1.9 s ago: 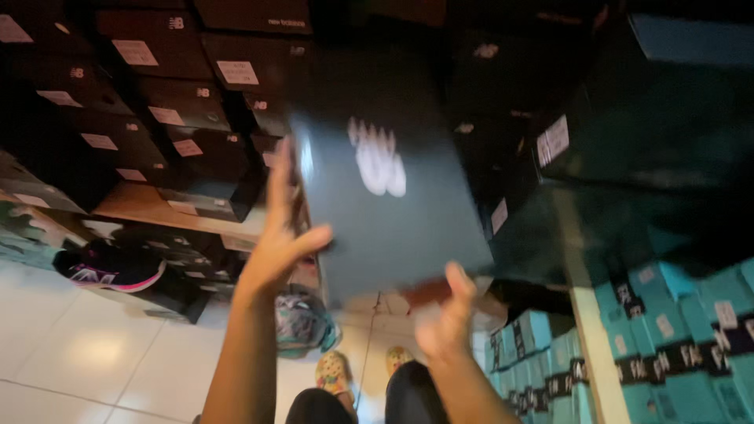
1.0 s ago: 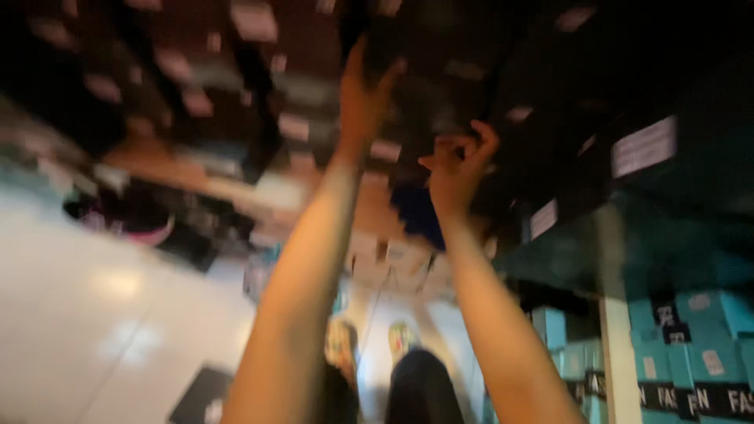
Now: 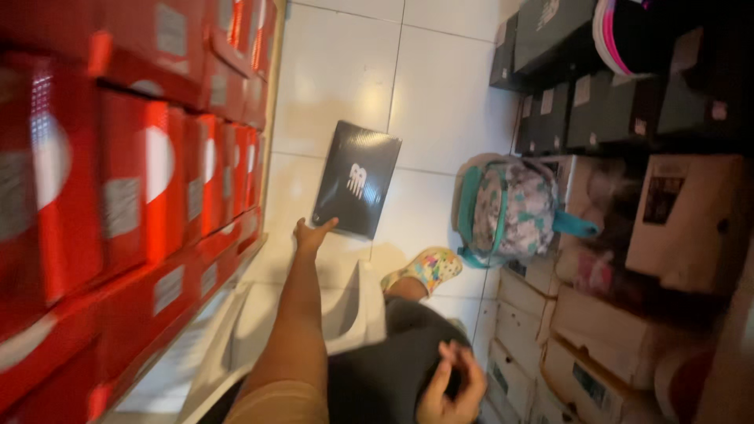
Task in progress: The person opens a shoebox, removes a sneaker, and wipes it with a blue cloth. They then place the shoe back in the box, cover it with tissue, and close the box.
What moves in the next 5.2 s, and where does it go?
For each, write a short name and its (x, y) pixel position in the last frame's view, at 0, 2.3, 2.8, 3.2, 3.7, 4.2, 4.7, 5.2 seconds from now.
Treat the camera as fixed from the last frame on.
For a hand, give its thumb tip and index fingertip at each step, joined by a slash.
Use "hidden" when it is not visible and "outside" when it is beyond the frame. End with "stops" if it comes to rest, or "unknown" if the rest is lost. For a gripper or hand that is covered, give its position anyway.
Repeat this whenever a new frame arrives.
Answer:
black New Balance shoebox: (357, 179) (361, 234) (381, 259) (406, 218) (383, 301) (466, 407) outside outside
left hand: (341, 222)/(300, 222) (311, 251)/(296, 244) (359, 326)/(353, 310) (379, 290)/(374, 280) (339, 346)/(334, 348) outside outside/(396, 409) (351, 414)/(334, 385)
right hand: (449, 368)/(468, 361) outside outside unknown

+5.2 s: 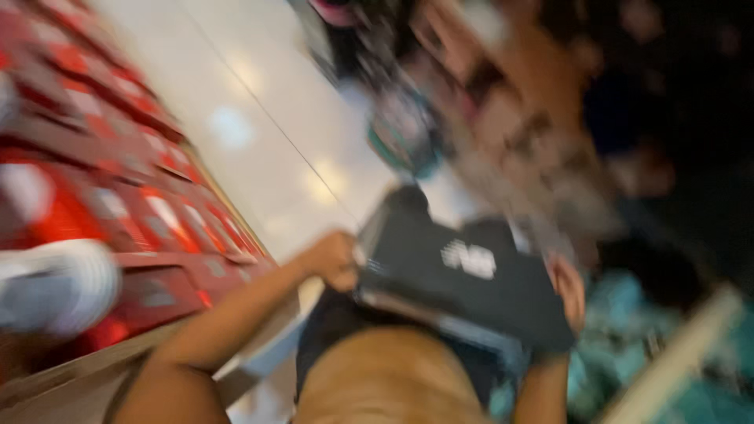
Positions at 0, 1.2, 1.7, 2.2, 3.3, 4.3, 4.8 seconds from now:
white tissue paper: hidden (464, 290) (464, 290) (461, 298) (476, 256) (477, 230) (468, 247)
left hand: (368, 287)/(351, 275) (413, 239)/(416, 227) (424, 280)/(409, 233) (393, 307)/(405, 264) (417, 216)/(404, 186) (436, 145)/(433, 150) (429, 186)/(420, 161)
right hand: (563, 281)/(557, 260) (540, 309)/(545, 301) (518, 306)/(538, 287) (533, 302)/(532, 292) (537, 283)/(548, 266) (559, 190)/(558, 196) (539, 211)/(542, 217)

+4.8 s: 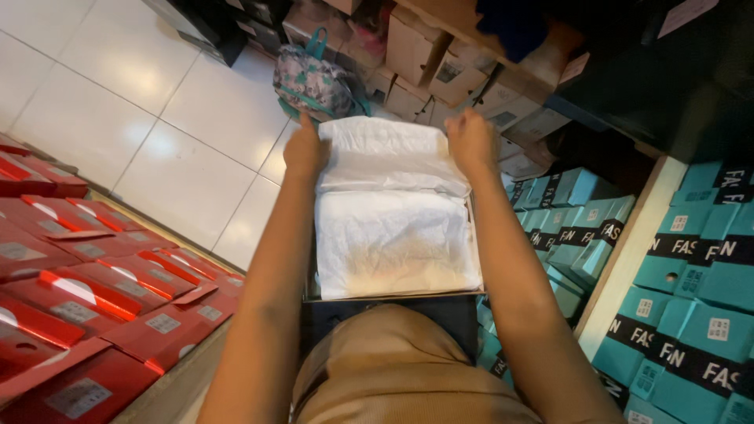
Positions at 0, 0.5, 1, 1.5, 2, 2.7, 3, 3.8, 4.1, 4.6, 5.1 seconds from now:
black New Balance shoebox: (395, 236) (387, 241) (391, 251) (391, 251) (390, 245) (378, 222) (384, 209) (377, 217) stops
white tissue paper: (392, 194) (389, 212) (394, 224) (404, 323) (380, 306) (380, 306) (380, 306) (393, 280) (364, 147) stops
navy sneaker with white sole: hidden hidden hidden (377, 234) (377, 234) (377, 234) (377, 234) (377, 234) (377, 234) (368, 195) (357, 203)
left hand: (331, 142)/(310, 118) (338, 237)/(324, 207) (345, 266)/(321, 221) (323, 385)/(351, 382) (333, 251)/(326, 211) (345, 188)/(352, 167) (394, 201)/(401, 169) (373, 330)/(360, 320) (397, 243)/(398, 226) (405, 268)/(415, 242) (395, 284)/(418, 250)
right hand: (449, 130)/(455, 135) (457, 222)/(460, 213) (468, 238)/(466, 231) (550, 221)/(536, 218) (471, 275)/(479, 249) (470, 226)/(462, 207) (467, 246)/(475, 210) (446, 312)/(437, 303) (442, 205)/(441, 178) (425, 198)/(428, 166) (407, 193)/(410, 163)

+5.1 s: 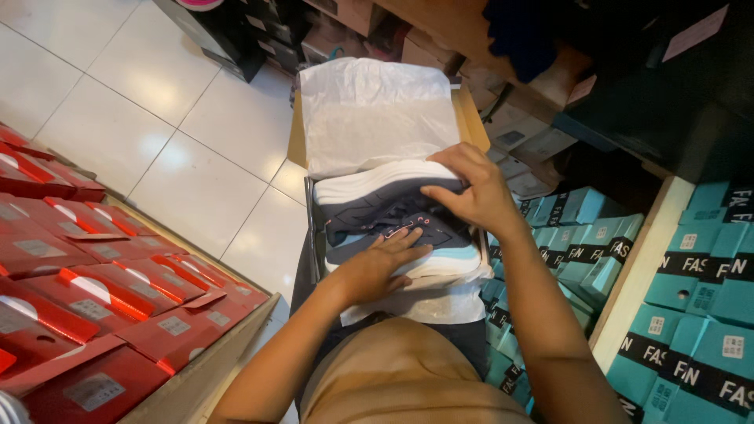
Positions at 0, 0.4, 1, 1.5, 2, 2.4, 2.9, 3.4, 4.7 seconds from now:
navy sneaker with white sole: (391, 192) (386, 190) (383, 185) (354, 208) (484, 181) (529, 238) (561, 268) (579, 328) (572, 286)
navy sneaker with white sole: (406, 247) (406, 242) (404, 251) (408, 267) (393, 252) (412, 228) (394, 197) (372, 199) hidden
left hand: (408, 289)/(431, 257) (400, 286)/(404, 231) (394, 295)/(382, 241) (397, 300)/(384, 248) (400, 288)/(388, 231) (396, 279)/(380, 219) (338, 218)/(358, 203) (323, 209)/(347, 198) unknown
right hand: (424, 198)/(428, 169) (424, 200)/(426, 172) (443, 167)/(456, 160) (372, 157)/(392, 154) (662, 111)/(639, 129) (619, 181)/(597, 193) (563, 188)/(531, 195) (468, 256)/(472, 274) (469, 277)/(461, 293)

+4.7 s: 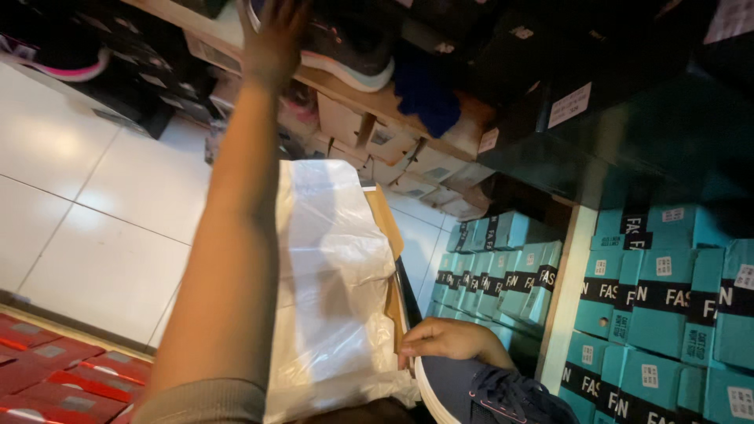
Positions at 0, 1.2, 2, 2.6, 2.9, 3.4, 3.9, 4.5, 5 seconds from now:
white tissue paper: (330, 289) (319, 295) (317, 311) (309, 319) (308, 324) (302, 316) (298, 349) stops
navy sneaker with white sole: (495, 395) outside outside outside outside outside (493, 340) (284, 246) (255, 249)
blue cloth: (426, 94) (426, 94) (426, 94) (426, 94) (426, 94) (426, 94) (426, 94) (402, 81) (418, 129)
right hand: (406, 359)/(402, 374) (467, 329)/(436, 306) (398, 418)/(385, 417) (398, 406)/(396, 411) (402, 403)/(396, 408) (395, 393)/(387, 403) (487, 202)/(472, 211) (394, 113)/(407, 64) (419, 137)/(433, 121)

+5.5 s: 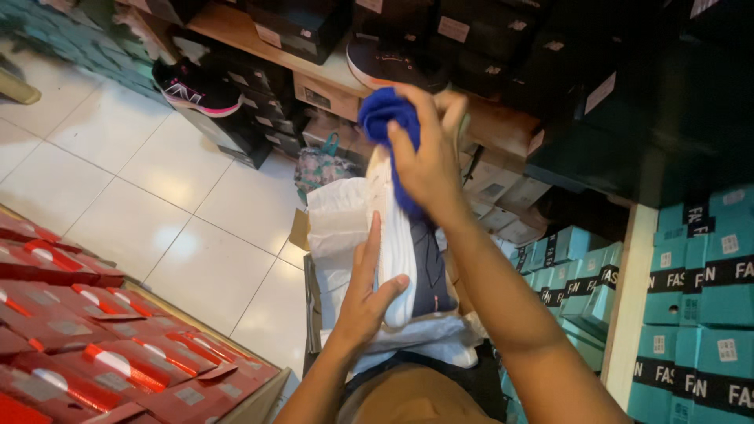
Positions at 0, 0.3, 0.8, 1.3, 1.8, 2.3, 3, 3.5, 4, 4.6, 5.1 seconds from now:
navy sneaker with white sole: (406, 241) (389, 221) (389, 212) (339, 198) (375, 248) (346, 215) (350, 224) (356, 183) (347, 220) (317, 240) (349, 246)
blue cloth: (392, 135) (384, 192) (432, 164) (386, 232) (367, 161) (365, 154) (368, 175) (402, 243) (409, 302) (503, 232) (365, 220)
left hand: (408, 282)/(376, 219) (383, 273)/(369, 229) (358, 277)/(351, 218) (343, 245)/(341, 223) (377, 268)/(342, 214) (337, 231)/(341, 213) (341, 232)/(351, 219) (364, 213)/(340, 185) (264, 264)/(253, 189) (238, 229)/(272, 197) (301, 226)/(335, 205)
right hand: (393, 143)/(398, 113) (364, 235)/(350, 199) (434, 120)/(416, 128) (390, 263)/(391, 208) (364, 167)/(354, 125) (369, 176)/(366, 124) (370, 184)/(372, 136) (380, 306)/(418, 228) (455, 225)/(420, 219) (549, 302)/(538, 228) (331, 258)/(321, 172)

